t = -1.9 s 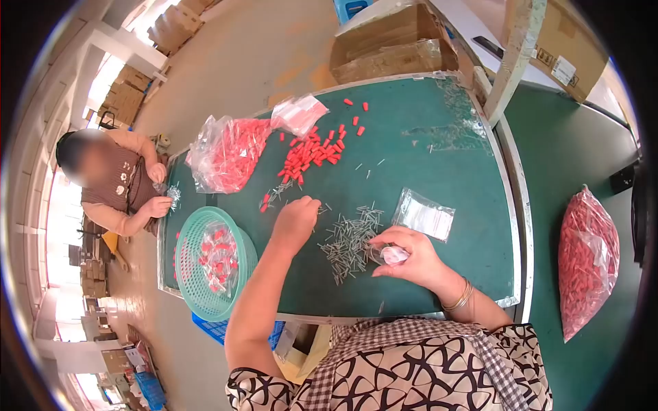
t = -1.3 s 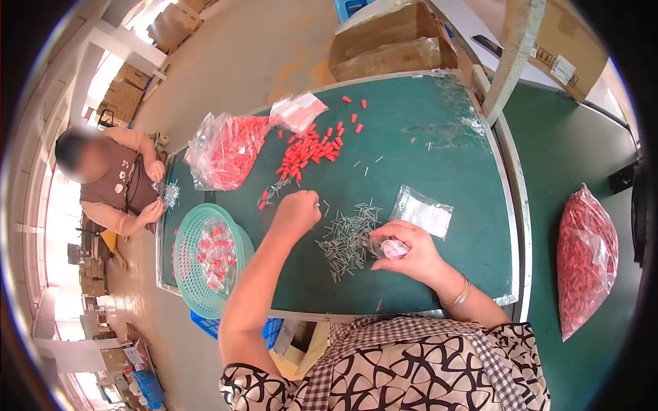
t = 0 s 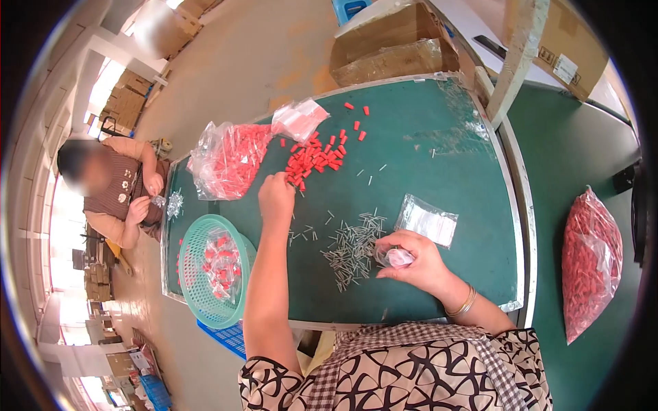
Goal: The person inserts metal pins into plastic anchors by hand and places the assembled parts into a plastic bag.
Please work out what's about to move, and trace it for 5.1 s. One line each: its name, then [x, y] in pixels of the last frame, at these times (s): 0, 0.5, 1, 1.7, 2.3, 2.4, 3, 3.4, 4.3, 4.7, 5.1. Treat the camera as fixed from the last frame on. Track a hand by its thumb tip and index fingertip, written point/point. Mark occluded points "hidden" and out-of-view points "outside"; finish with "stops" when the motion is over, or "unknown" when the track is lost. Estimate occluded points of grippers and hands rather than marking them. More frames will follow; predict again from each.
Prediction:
bundle of small clear zip bags: [400, 257] [401, 256] [405, 251] [405, 256] [400, 260] [398, 262] [408, 243] [404, 249] [405, 249] [410, 243] [396, 258]
small clear zip bag: [382, 254] [383, 253] [386, 247] [393, 248] [382, 260] [381, 260] [383, 256] [384, 257] [379, 255] [377, 252] [355, 283]
few red plastic anchors: hidden [279, 170] [368, 241] hidden hidden hidden [381, 257] [382, 258] [380, 256] [379, 254] [351, 287]
left hand: [288, 181]/[284, 176] [282, 177]/[282, 174] [369, 246]/[374, 233] [393, 263]/[386, 250] [384, 267]/[385, 259] [381, 264]/[381, 255] [371, 254]/[372, 238] [379, 255]/[378, 251] [374, 251]/[372, 247] [347, 261]/[345, 257] [345, 273]/[343, 264]
right hand: [380, 277]/[380, 245] [380, 275]/[380, 244] [381, 270]/[385, 237] [384, 267]/[389, 230] [387, 265]/[380, 235] [386, 265]/[379, 237] [391, 249]/[390, 246] [392, 253]/[390, 247] [392, 255]/[390, 247] [394, 250]/[392, 246] [376, 269]/[373, 268]

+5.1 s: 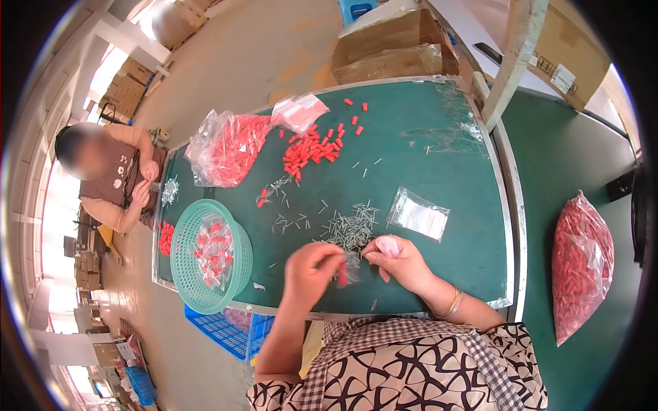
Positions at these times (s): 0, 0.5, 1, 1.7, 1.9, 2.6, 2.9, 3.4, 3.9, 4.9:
bundle of small clear zip bags: [388, 247] [382, 245] [391, 244] [392, 242] [394, 241] [415, 228] [399, 238] [401, 232] [399, 235] [397, 241]
small clear zip bag: hidden hidden hidden [380, 241] [381, 240] [363, 232] [355, 225] [352, 222] [361, 245] [366, 243]
left hand: [336, 259]/[335, 250] [303, 255]/[298, 242] [365, 236]/[364, 233] [373, 242]/[374, 244] [369, 241]/[369, 242] [341, 232]/[343, 233] [333, 230]/[337, 230] [334, 232]/[336, 230] [358, 241]/[355, 225] [360, 237]/[359, 233]
right hand: [367, 256]/[365, 255] [365, 258]/[363, 254] [385, 232]/[372, 232] [388, 230]/[379, 224] [390, 229]/[383, 223] [398, 222]/[396, 220] [381, 236]/[377, 234] [380, 234]/[377, 217] [377, 236]/[372, 234] [376, 244]/[375, 248]

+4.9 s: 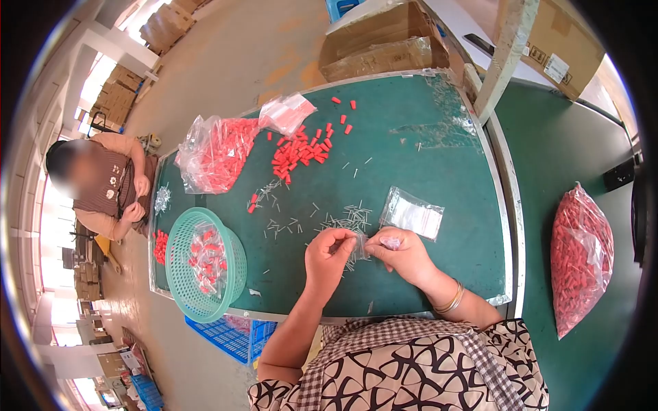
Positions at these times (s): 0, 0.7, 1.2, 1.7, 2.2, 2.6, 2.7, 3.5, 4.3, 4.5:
bundle of small clear zip bags: [391, 244] [383, 255] [383, 252] [383, 251] [375, 257] stops
small clear zip bag: [359, 247] [367, 237] [373, 229] [370, 233] [366, 249] stops
left hand: [353, 240]/[352, 237] [358, 249]/[357, 246] [361, 246]/[362, 242] [359, 238]/[360, 237] [358, 242]/[355, 248] [334, 245]/[335, 238] [310, 239]/[309, 234] [307, 211]/[304, 210] [308, 214]/[312, 208] [311, 208]/[311, 206]
right hand: [369, 247]/[368, 251] [369, 253]/[375, 252] [370, 251]/[378, 250] [370, 251]/[379, 249] [364, 264]/[358, 232] [362, 265]/[360, 236] stops

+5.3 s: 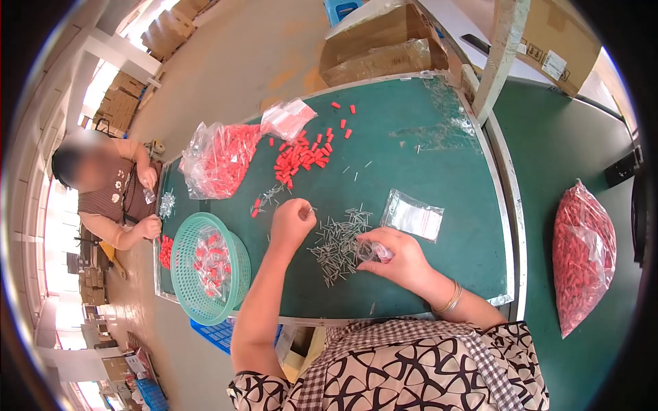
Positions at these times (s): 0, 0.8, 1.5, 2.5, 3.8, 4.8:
few red plastic anchors: hidden hidden hidden hidden [290, 177] [369, 247]
left hand: [310, 213]/[307, 212] [303, 192]/[302, 190] [356, 241]/[354, 237] [301, 198]/[301, 192] [286, 181]/[284, 176] [356, 253]/[361, 237]

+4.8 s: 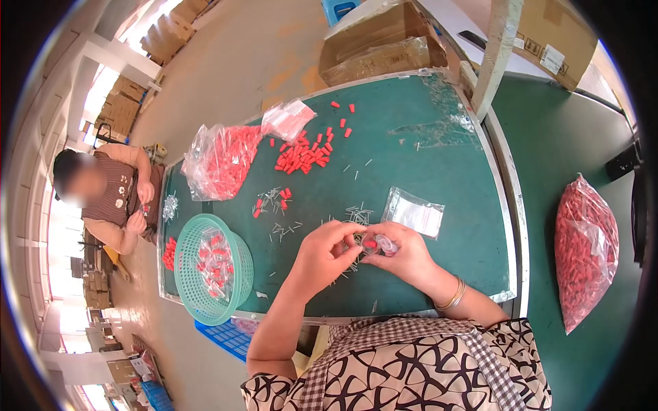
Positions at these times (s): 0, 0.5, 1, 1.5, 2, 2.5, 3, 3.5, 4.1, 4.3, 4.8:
bundle of small clear zip bags: [388, 245] [391, 241] [390, 245] [394, 240] [394, 240] [391, 242] [395, 231] [393, 235] [392, 243] stops
small clear zip bag: [370, 245] [368, 249] [368, 250] [361, 245] [214, 273] hidden hidden hidden hidden hidden hidden
small clear zip bag: hidden hidden hidden hidden hidden [385, 252] [364, 246] [358, 245] [364, 253] [360, 252] [363, 248]
left hand: [357, 251]/[361, 235] [354, 249]/[355, 242] [360, 247]/[361, 242] [338, 248]/[336, 245] [203, 266]/[199, 263] [376, 254]/[372, 246] [345, 243]/[346, 243] [343, 244]/[343, 238] [361, 248]/[361, 243] stops
right hand: [366, 261]/[368, 232] [372, 249]/[372, 238] [376, 245]/[373, 244] [377, 244]/[373, 244] [383, 231]/[369, 228] [382, 231]/[367, 227] [383, 229]/[371, 225] [374, 240]/[368, 240] [371, 244]/[370, 251] [370, 244]/[365, 249] [369, 252]/[373, 254]

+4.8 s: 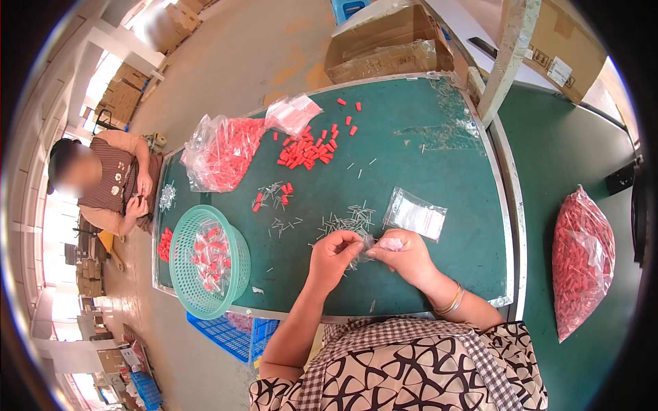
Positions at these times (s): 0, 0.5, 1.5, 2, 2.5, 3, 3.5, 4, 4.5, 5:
bundle of small clear zip bags: [391, 244] [392, 243] [387, 250] [374, 261] [374, 261] [380, 252] stops
small clear zip bag: [365, 247] [363, 232] [375, 232] [365, 251] [364, 258] [364, 252] stops
few metal pins: hidden hidden hidden hidden hidden hidden hidden [319, 228] [359, 249] hidden
left hand: [359, 245]/[360, 241] [362, 250]/[355, 240] [354, 242]/[354, 245] [359, 245]/[356, 247] [359, 252]/[357, 252] [318, 233]/[319, 229] [328, 232]/[323, 230] [326, 231]/[323, 229] [358, 253]/[357, 245] [277, 187]/[273, 183]
right hand: [371, 251]/[375, 253] [374, 247]/[378, 251] [376, 253]/[385, 253] [371, 265]/[360, 233] [359, 273]/[359, 244] [363, 272]/[360, 243] stops

